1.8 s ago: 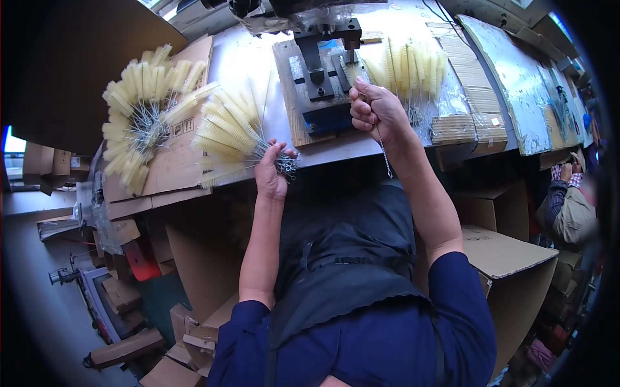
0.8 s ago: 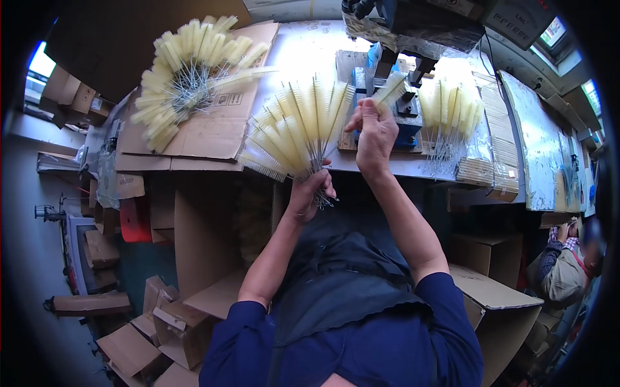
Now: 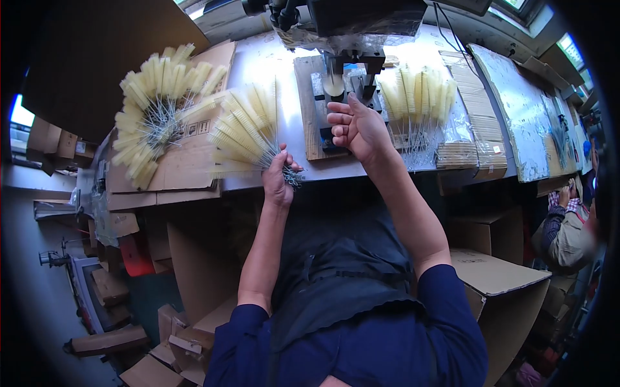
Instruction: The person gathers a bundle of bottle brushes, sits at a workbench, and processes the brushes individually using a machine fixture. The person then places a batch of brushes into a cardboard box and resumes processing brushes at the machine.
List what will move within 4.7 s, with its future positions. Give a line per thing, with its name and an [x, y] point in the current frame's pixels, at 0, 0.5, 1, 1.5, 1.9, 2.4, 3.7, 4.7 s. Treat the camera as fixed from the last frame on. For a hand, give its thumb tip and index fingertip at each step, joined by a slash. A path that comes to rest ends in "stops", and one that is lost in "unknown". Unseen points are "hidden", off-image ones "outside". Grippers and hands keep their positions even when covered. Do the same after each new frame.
yellow wire-handled bottle brush: [336, 101] [325, 133] [376, 133] [381, 128] [382, 127] [412, 115] hidden hidden
yellow wire-handled bottle brush: hidden hidden hidden hidden hidden hidden [347, 131] [368, 138]
right hand: [353, 94]/[331, 109] [319, 103]/[308, 116] [374, 104]/[365, 117] [375, 102]/[370, 116] [373, 106]/[369, 117] [403, 91]/[405, 102] [346, 102]/[331, 118] [365, 113]/[354, 128]

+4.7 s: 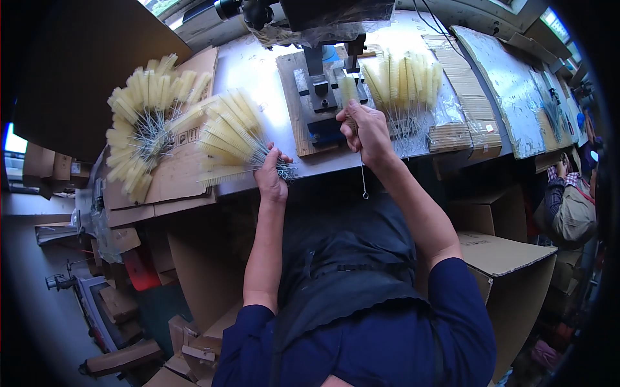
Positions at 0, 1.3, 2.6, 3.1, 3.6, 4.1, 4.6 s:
bundle of yellow bottle brushes: [238, 137] [241, 146] [236, 146] [237, 144] [239, 144] [241, 142] [256, 151]
yellow wire-handled bottle brush: [356, 128] [402, 93] hidden hidden hidden hidden hidden
yellow wire-handled bottle brush: hidden hidden [329, 118] [358, 130] [369, 119] [399, 93] hidden
left hand: [276, 148]/[273, 143] [284, 161]/[278, 158] [276, 151]/[271, 151] [277, 152]/[273, 151] [278, 151]/[274, 149] [277, 157]/[273, 146] [304, 186]/[303, 164]
right hand: [350, 103]/[340, 119] [396, 85]/[395, 79] [332, 76]/[309, 97] [352, 101]/[346, 117] [360, 93]/[357, 107] [393, 70]/[399, 74] [286, 137]/[289, 142]

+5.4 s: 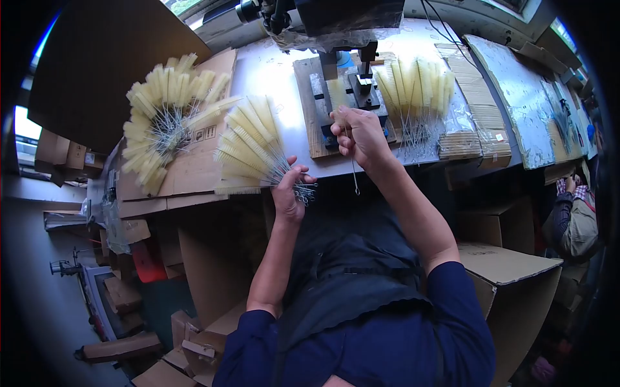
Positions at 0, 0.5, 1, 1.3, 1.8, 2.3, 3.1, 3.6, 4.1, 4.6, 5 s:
bundle of yellow bottle brushes: [257, 150] [252, 140] [251, 140] [252, 139] [253, 138] [252, 147] [267, 160] [252, 153] [251, 148] stops
yellow wire-handled bottle brush: [346, 128] [334, 121] [370, 131] [375, 125] [385, 123] [396, 100] hidden hidden hidden hidden hidden
yellow wire-handled bottle brush: hidden hidden hidden hidden hidden hidden [351, 132] [344, 128] [351, 108] [344, 123] [375, 128]
left hand: [298, 169]/[294, 157] [292, 151]/[285, 144] [292, 152]/[285, 145] [293, 151]/[286, 144] [291, 153]/[285, 145] [291, 161]/[286, 153] [305, 181]/[304, 173] [291, 161]/[287, 157] [289, 155]/[285, 150] stops
right hand: [342, 105]/[334, 115] [333, 84]/[317, 102] [366, 102]/[354, 118] [375, 97]/[364, 112] [380, 96]/[372, 112] [378, 96]/[380, 90] [363, 109]/[346, 113] [340, 102]/[329, 115] [352, 80]/[326, 99] [334, 98]/[330, 111] [369, 102]/[366, 117]

